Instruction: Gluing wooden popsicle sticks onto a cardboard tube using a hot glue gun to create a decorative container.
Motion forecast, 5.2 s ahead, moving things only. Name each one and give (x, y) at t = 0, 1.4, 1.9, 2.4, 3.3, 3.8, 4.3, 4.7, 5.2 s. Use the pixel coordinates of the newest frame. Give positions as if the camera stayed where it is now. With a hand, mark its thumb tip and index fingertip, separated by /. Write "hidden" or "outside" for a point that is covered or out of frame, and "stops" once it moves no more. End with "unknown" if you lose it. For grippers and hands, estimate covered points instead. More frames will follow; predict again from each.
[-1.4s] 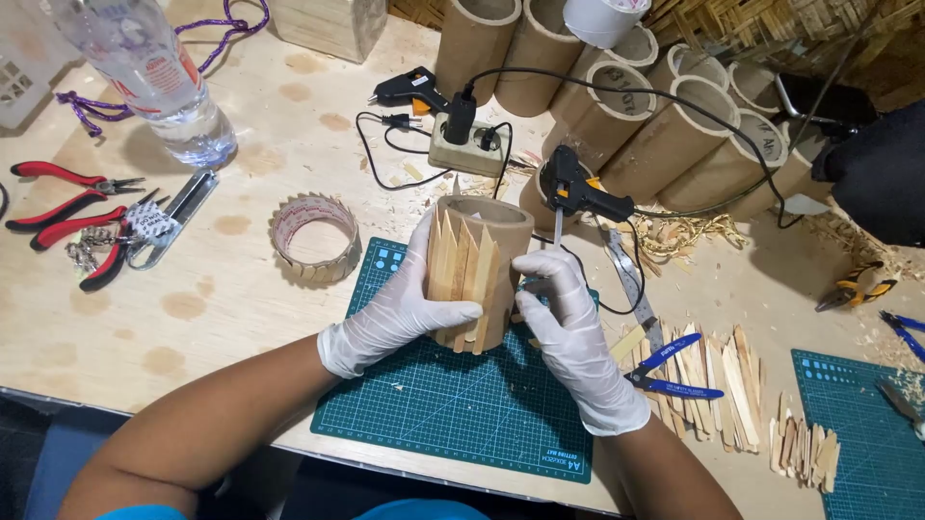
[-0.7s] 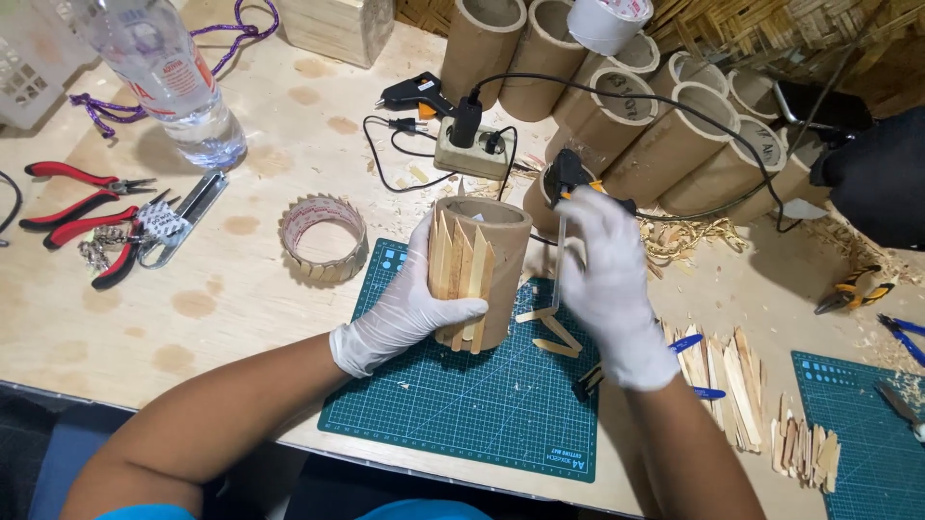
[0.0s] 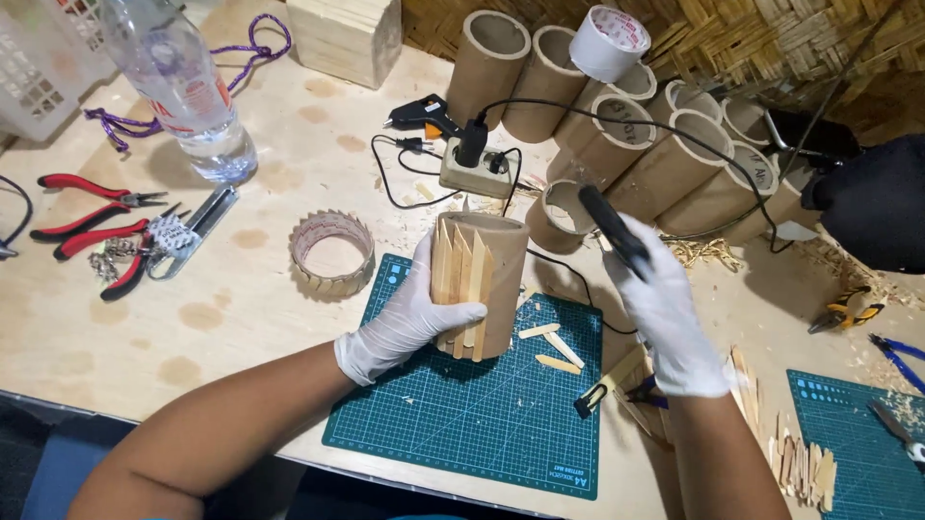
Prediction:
black hot glue gun with long glue stick: (614, 231) (560, 335) (559, 336) (559, 336) (563, 335) (565, 336) (564, 336) (564, 345) (598, 222)
right hand: (601, 264)/(605, 214) (547, 366)/(543, 363) (546, 367)/(541, 368) (548, 368)/(543, 363) (550, 369)/(541, 356) (551, 368)/(543, 355) (552, 371)/(545, 356) (586, 357)/(588, 359) (601, 266)/(600, 218)

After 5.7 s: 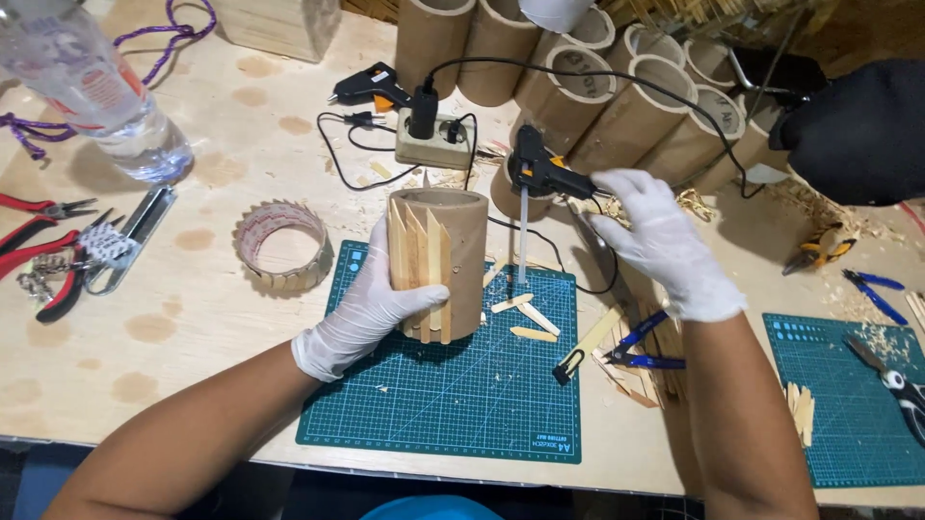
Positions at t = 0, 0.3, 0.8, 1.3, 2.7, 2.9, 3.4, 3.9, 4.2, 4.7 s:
left hand: (465, 295)/(404, 198) (449, 293)/(414, 212) (447, 294)/(412, 213) (447, 296)/(413, 214) (457, 306)/(404, 205) (459, 308)/(404, 205) (459, 304)/(405, 203) (460, 304)/(403, 204) (459, 303)/(402, 203) (447, 299)/(405, 203)
right hand: (595, 228)/(592, 180) (694, 291)/(687, 286) (694, 323)/(690, 320) (684, 314)/(684, 323) (478, 230)/(478, 211) (474, 231)/(475, 215) (471, 225)/(463, 203) (463, 316)/(474, 234) (459, 314)/(469, 244) (460, 317)/(473, 251)

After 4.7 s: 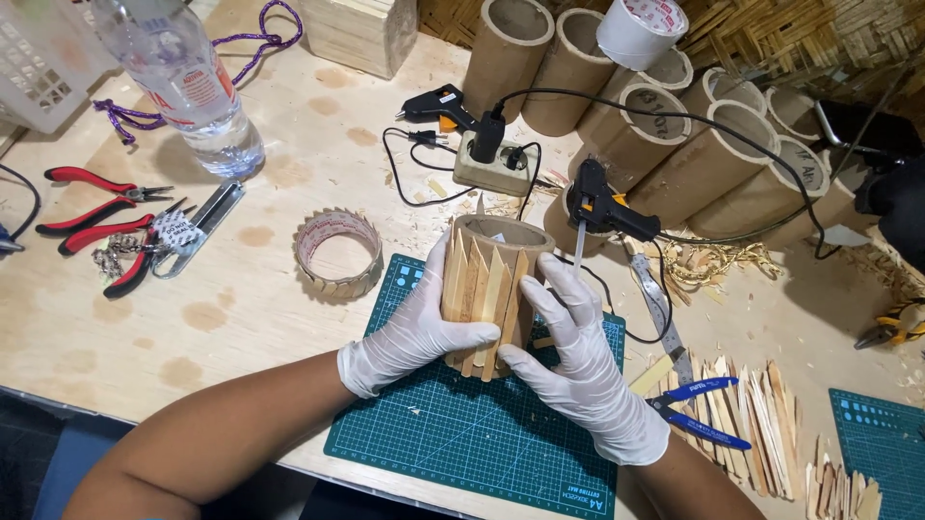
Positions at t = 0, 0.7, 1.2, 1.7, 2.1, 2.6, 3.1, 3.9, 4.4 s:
tan pointed popsicle stick: (510, 309) (511, 311) (512, 316) (516, 321) (515, 322) (513, 320) (515, 322) (515, 330) (519, 331)
left hand: (495, 331)/(461, 225) (494, 331)/(459, 225) (497, 336)/(464, 224) (501, 342)/(466, 225) (501, 342)/(464, 225) (500, 340)/(469, 224) (501, 343)/(470, 224) (505, 347)/(470, 227) (515, 358)/(473, 227)
right hand: (503, 349)/(527, 284) (501, 351)/(526, 285) (498, 356)/(533, 279) (500, 363)/(534, 276) (499, 363)/(537, 278) (506, 374)/(538, 269) (501, 371)/(536, 271) (507, 382)/(537, 274) (567, 309)/(564, 267)

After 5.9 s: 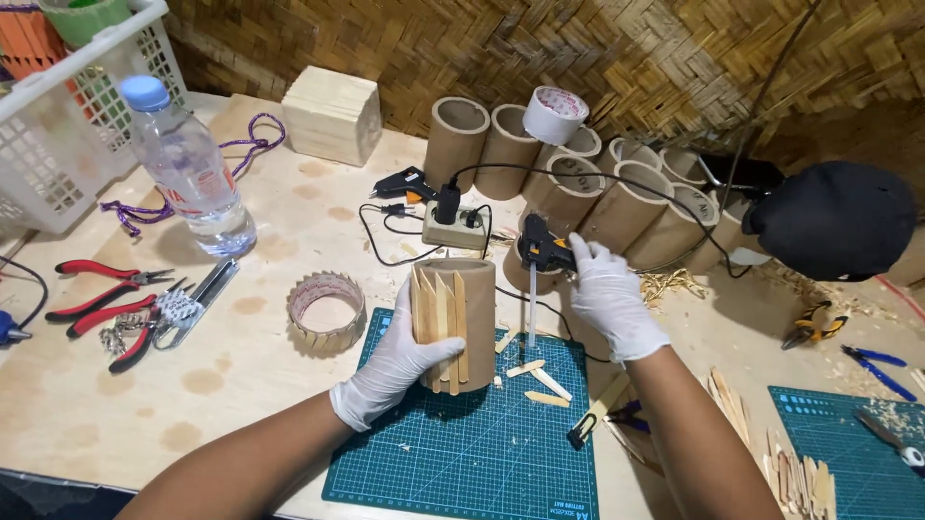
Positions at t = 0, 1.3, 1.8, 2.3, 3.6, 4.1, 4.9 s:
black hot glue gun with long glue stick: (546, 248) (539, 391) (540, 393) (539, 393) (539, 392) (536, 397) (550, 253)
right hand: (576, 285)/(572, 235) (544, 420)/(549, 442) (543, 422)/(544, 434) (541, 421)/(541, 429) (541, 420)/(535, 418) (544, 422)/(531, 405) (567, 280)/(569, 239)

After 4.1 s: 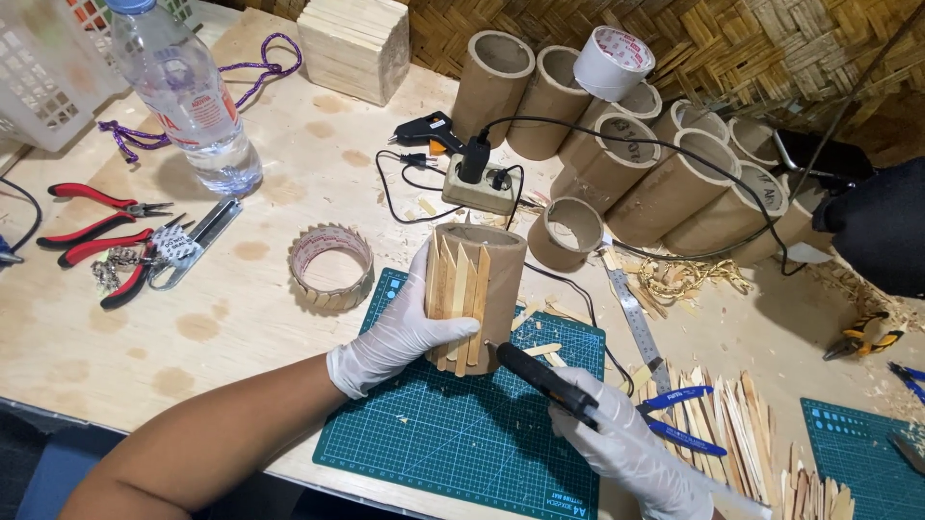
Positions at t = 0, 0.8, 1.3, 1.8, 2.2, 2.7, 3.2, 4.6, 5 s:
cardboard tube covered with popsicle sticks: (474, 299) (480, 303) (483, 314) (492, 324) (489, 322) stops
black hot glue gun with long glue stick: (548, 383) (584, 225) stops
tan pointed popsicle stick: (478, 306) (484, 299) (480, 315) (489, 327) (487, 325) (487, 320) stops
pale pointed popsicle stick: hidden hidden hidden (713, 378) (566, 379) (511, 359) (506, 342) (496, 344) (497, 338)
left hand: (476, 323)/(445, 233) (497, 321)/(454, 233) (499, 343)/(469, 246) (487, 344)/(476, 261) (498, 350)/(470, 257) (498, 348)/(473, 256) (498, 344)/(472, 258) stops
right hand: (552, 408)/(540, 387) (596, 257)/(606, 210) (727, 410)/(722, 394) (710, 389)/(705, 361) (589, 354)/(583, 320) (538, 324)/(523, 290) (524, 307)/(520, 275) (516, 315)/(504, 299) (526, 331)/(501, 322)

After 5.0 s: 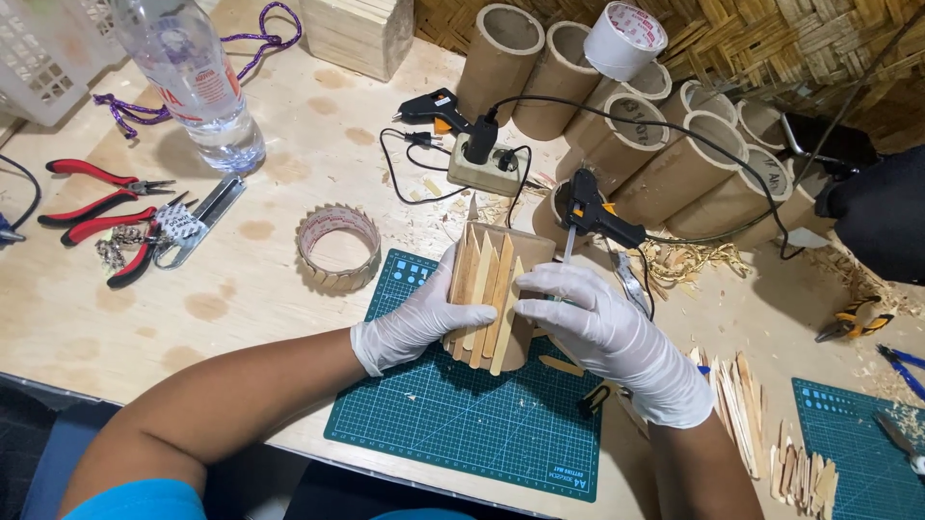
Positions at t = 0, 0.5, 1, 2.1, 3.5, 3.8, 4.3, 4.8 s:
left hand: (511, 318)/(482, 234) (509, 320)/(484, 234) (493, 313)/(484, 240) (494, 313)/(483, 237) (510, 329)/(476, 238) (498, 321)/(481, 243) stops
right hand: (535, 310)/(513, 302) (519, 343)/(522, 286) (497, 364)/(518, 306) (496, 369)/(513, 308) (487, 383)/(510, 308) (488, 381)/(513, 313) (489, 379)/(511, 312) (494, 371)/(517, 312)

